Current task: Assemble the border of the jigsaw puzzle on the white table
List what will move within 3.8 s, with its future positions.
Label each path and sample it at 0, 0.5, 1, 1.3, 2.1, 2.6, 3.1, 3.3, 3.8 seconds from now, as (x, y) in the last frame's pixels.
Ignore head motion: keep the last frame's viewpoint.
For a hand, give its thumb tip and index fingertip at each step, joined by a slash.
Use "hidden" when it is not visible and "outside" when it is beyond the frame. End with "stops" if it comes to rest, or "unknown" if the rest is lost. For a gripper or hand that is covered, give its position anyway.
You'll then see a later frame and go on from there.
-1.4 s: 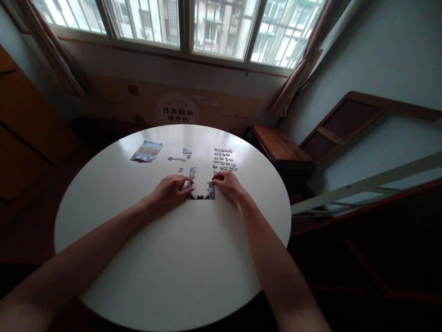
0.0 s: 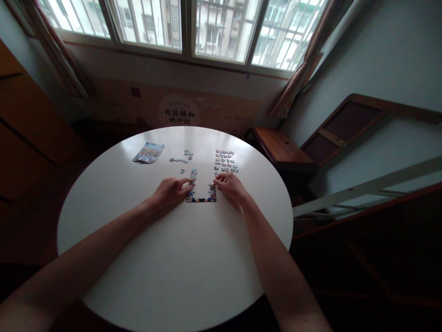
left hand: (192, 186)/(193, 181) (192, 186)/(193, 181) (192, 186)/(193, 182) (192, 187)/(193, 181) (192, 186)/(193, 181) (191, 184)/(191, 177) (173, 166)/(171, 159) (171, 162)/(170, 158) (169, 163)/(170, 161)

